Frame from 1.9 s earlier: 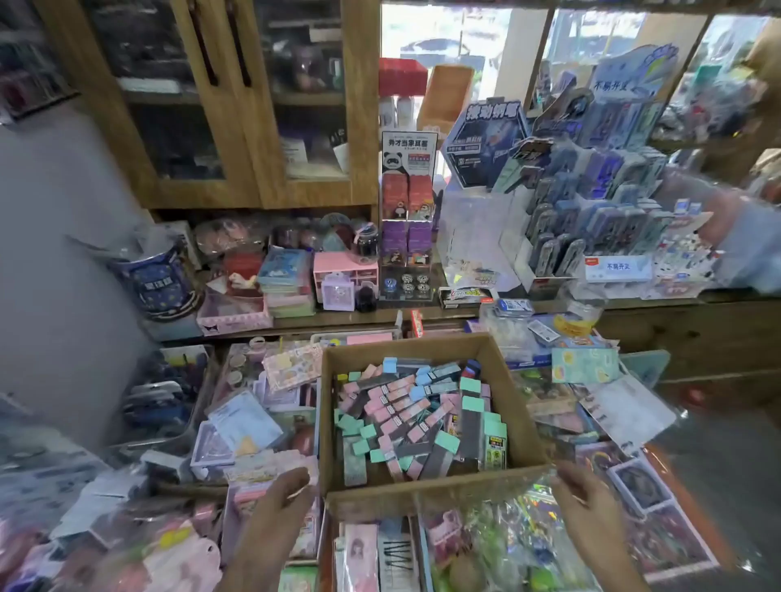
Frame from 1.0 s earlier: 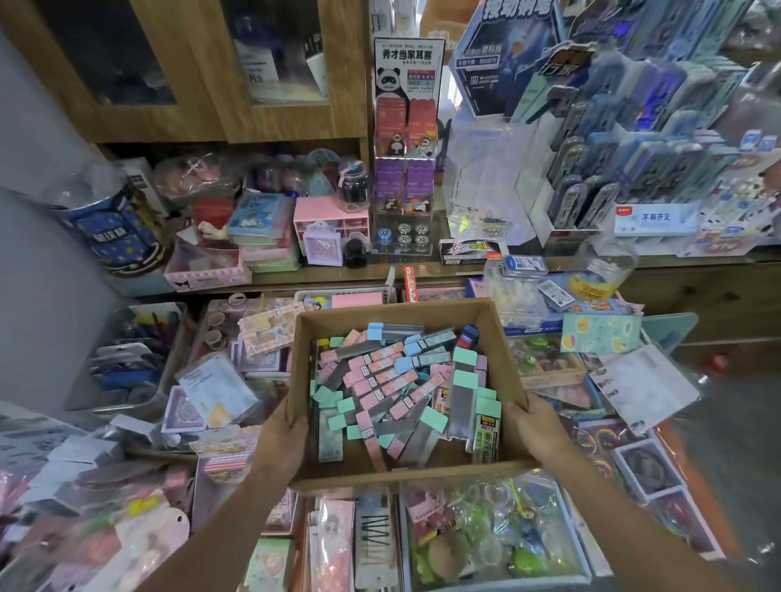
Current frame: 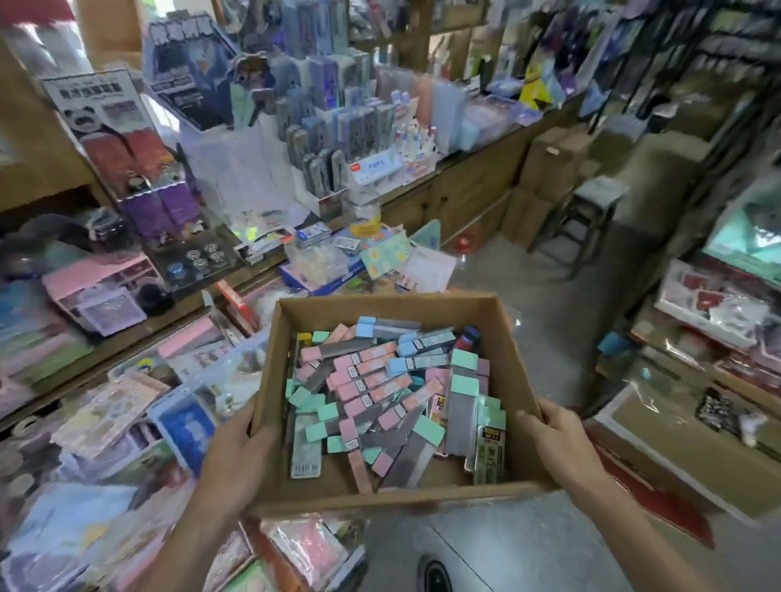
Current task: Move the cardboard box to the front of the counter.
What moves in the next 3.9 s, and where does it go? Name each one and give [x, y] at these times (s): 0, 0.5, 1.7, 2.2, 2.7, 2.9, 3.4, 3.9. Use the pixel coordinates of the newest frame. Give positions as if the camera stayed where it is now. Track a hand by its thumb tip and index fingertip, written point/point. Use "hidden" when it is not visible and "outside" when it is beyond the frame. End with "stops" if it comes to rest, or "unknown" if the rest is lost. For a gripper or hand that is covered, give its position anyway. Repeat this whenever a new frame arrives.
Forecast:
open cardboard box: [397, 403] [598, 391] [654, 183] [642, 143] [651, 108] [656, 100] [662, 86] [650, 80]
left hand: [276, 421]/[293, 400] [477, 373]/[503, 361] [579, 182]/[596, 169] [580, 142]/[585, 130] [601, 106]/[610, 97] [609, 101]/[616, 94] [616, 89]/[618, 82] [611, 88]/[620, 78]
right hand: [517, 409]/[509, 409] [710, 435]/[703, 435] [721, 218]/[714, 217] [695, 166]/[689, 164] [695, 134]/[689, 131] [699, 123]/[696, 118] [699, 103]/[698, 97] [685, 90]/[681, 91]

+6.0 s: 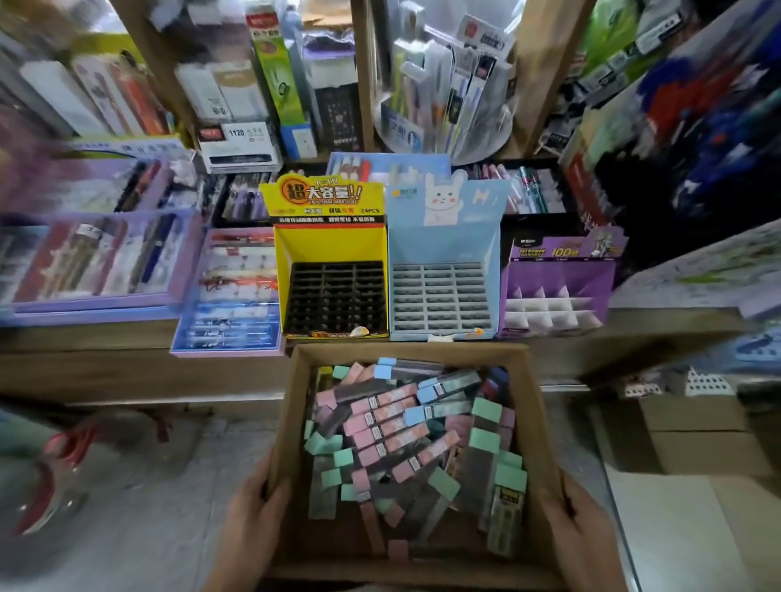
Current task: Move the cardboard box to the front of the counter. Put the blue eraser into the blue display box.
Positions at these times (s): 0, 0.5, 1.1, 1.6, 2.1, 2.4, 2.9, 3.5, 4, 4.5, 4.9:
open cardboard box: [415, 464] [418, 454] [419, 459] [419, 447] [413, 441] [412, 452] [412, 452] [412, 469] [407, 445] stops
blue eraser stick: [448, 386] [448, 386] [448, 386] [448, 386] [448, 386] [448, 386] [448, 386] [448, 386] [438, 386] [438, 391] [432, 394]
left hand: [287, 486]/[289, 440] [296, 462]/[292, 419] [296, 462]/[296, 429] [299, 459]/[297, 423] [301, 373]/[315, 378] [299, 366]/[306, 370] [296, 366]/[309, 378] [328, 385]/[328, 366] [382, 405]/[385, 384] [383, 406]/[386, 390] [389, 406]/[394, 395]

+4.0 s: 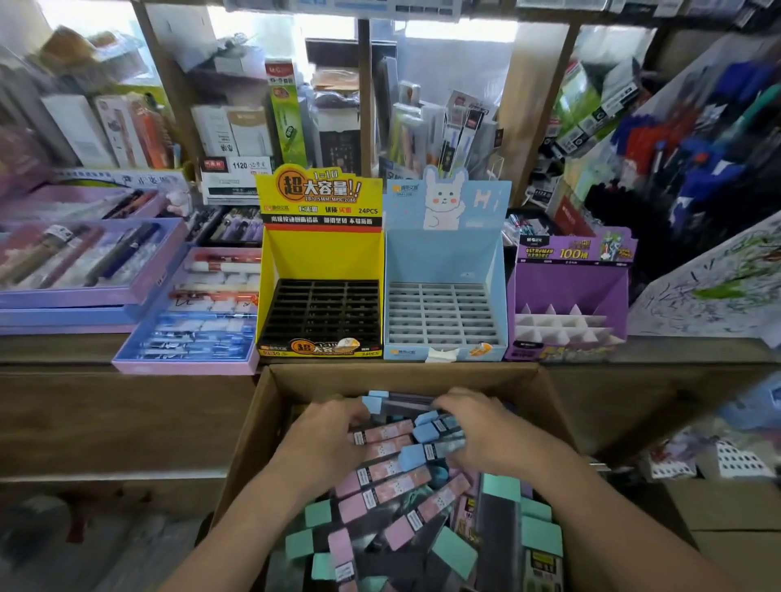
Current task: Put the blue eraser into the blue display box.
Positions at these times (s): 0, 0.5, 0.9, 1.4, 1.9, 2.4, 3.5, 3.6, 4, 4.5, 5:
blue eraser stick: [439, 427] [440, 436] [432, 437] [432, 396] [431, 374] [416, 342] [402, 261] stops
blue eraser stick: hidden hidden hidden [410, 399] [415, 370] [370, 333] [340, 324] [341, 323] [343, 322] [355, 311] [409, 275]
blue eraser stick: hidden hidden hidden [401, 403] [401, 376] [361, 342] [328, 331] [329, 331] [331, 331] [333, 328] [332, 342]
left hand: [372, 443]/[375, 417] [372, 446]/[377, 425] [380, 444]/[387, 428] [398, 426]/[393, 418] [424, 411]/[405, 394] [383, 370]/[386, 355] [357, 357]/[355, 353] [357, 357]/[355, 354] [360, 359]/[356, 352] [358, 349]/[359, 346] [338, 343]/[358, 348]
right hand: [444, 454]/[429, 396] [449, 447]/[427, 417] [439, 452]/[419, 416] [419, 423]/[415, 399] [404, 384]/[402, 364] [415, 340]/[412, 336] [409, 264]/[402, 266] [405, 265]/[398, 266] [403, 269]/[401, 270] [360, 296]/[360, 298] [414, 264]/[419, 267]

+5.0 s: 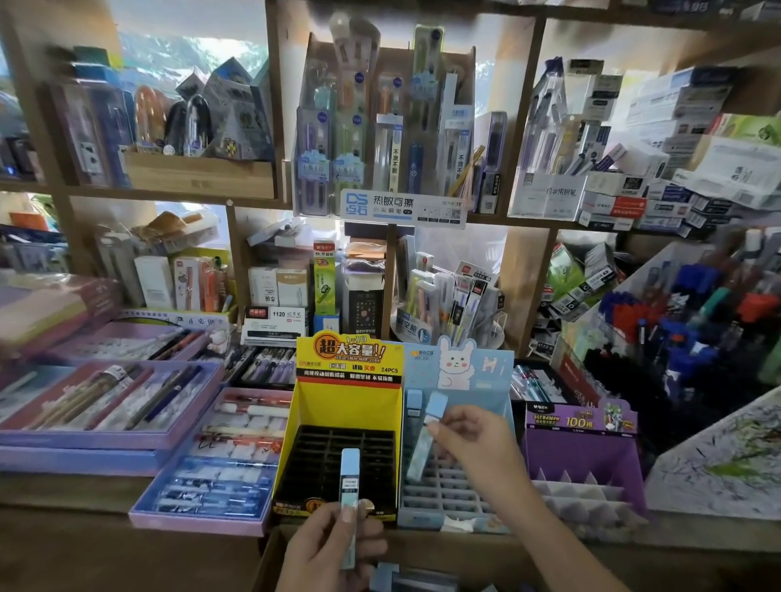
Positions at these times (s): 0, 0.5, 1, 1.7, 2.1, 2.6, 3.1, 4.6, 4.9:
blue eraser stick: [426, 437] [436, 414] stops
blue eraser stick: [349, 505] [348, 506] [348, 504] [363, 477] [396, 441] [410, 412] [413, 417] stops
left hand: [355, 507]/[374, 513] [352, 514]/[371, 515] [352, 514]/[367, 513] [372, 485]/[377, 502] [410, 450]/[390, 465] [421, 415]/[421, 401] [417, 425]/[418, 428] [405, 440]/[407, 437] [385, 562]/[391, 550]
right hand: [430, 426]/[435, 428] [442, 410]/[445, 412] [434, 415]/[433, 422] [477, 494]/[474, 500] outside outside [489, 589]/outside [484, 591]/outside outside

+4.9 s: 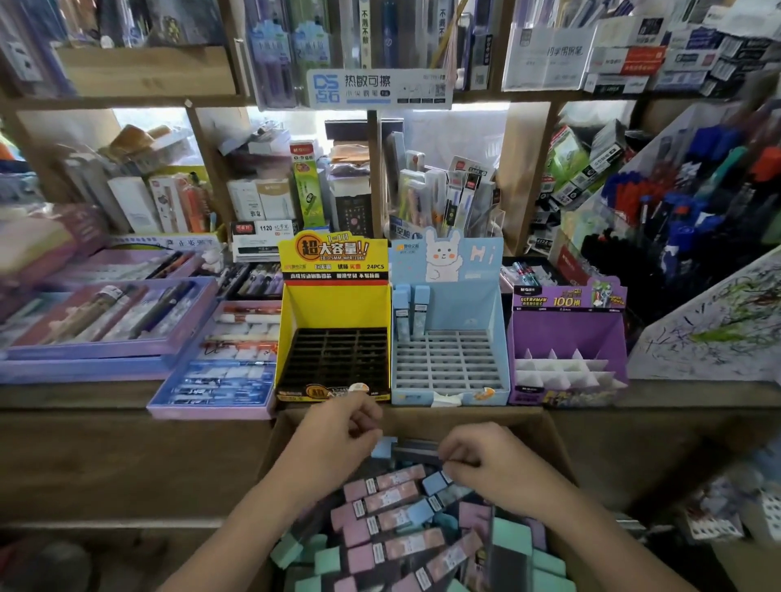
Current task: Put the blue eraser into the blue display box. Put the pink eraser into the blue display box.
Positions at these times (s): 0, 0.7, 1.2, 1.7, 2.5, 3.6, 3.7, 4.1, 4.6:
pink eraser stick: [384, 482] [378, 486] [384, 494] [389, 495] [394, 493] [429, 402] [439, 379] [448, 316] [444, 303]
pink eraser stick: [376, 502] [380, 500] [384, 503] [389, 509] hidden [376, 429] [373, 427] [361, 413] [361, 411]
pink eraser stick: [384, 522] [378, 523] [384, 523] [386, 525] hidden [351, 400] [351, 396] [340, 382] [339, 384]
left hand: [378, 430]/[382, 420] [368, 542]/[363, 454] [366, 534]/[367, 491] [376, 526]/[376, 497] [377, 504]/[377, 489] [379, 408]/[392, 414] [373, 407]/[388, 415] [358, 391]/[376, 398] [365, 402]/[374, 395]
right hand: [444, 466]/[435, 457] [396, 526]/[388, 462] [399, 529]/[394, 484] [397, 539]/[389, 490] [391, 506]/[389, 495] [423, 401]/[433, 412] [434, 380]/[437, 384] [446, 318]/[452, 322] [449, 306]/[448, 311]

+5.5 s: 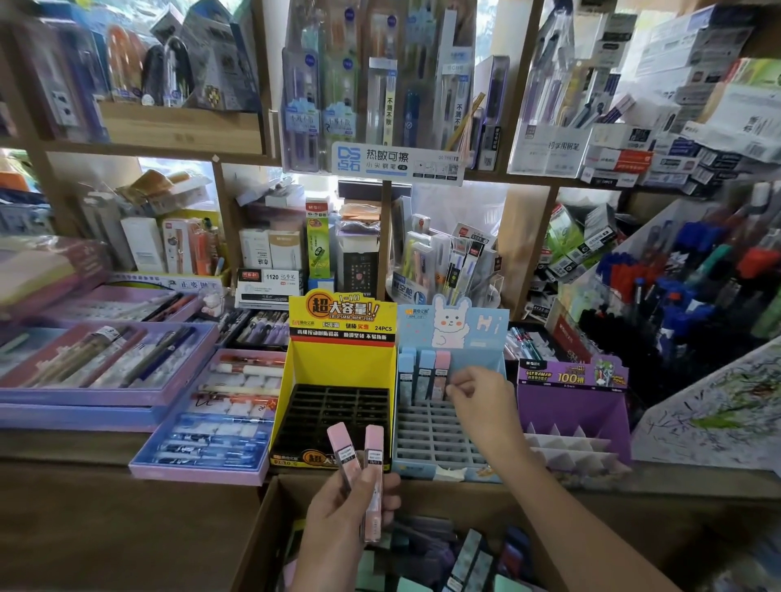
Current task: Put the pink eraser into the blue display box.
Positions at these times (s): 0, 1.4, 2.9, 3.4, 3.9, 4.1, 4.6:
pink eraser stick: [373, 482] [459, 376] stops
pink eraser stick: [347, 456] [359, 485] [360, 484] [364, 477] [411, 445] [431, 421] [444, 380]
left hand: [373, 470]/[378, 462] [364, 473]/[387, 484] [366, 473]/[385, 484] [371, 465]/[384, 470] [422, 443]/[433, 450] [437, 426]/[438, 446] [446, 385]/[455, 383]
right hand: [451, 385]/[448, 382] [466, 355]/[463, 347] [465, 354]/[460, 356] [481, 367]/[472, 355] [486, 527]/[483, 527] [473, 552]/[474, 551] [484, 546]/[479, 550]

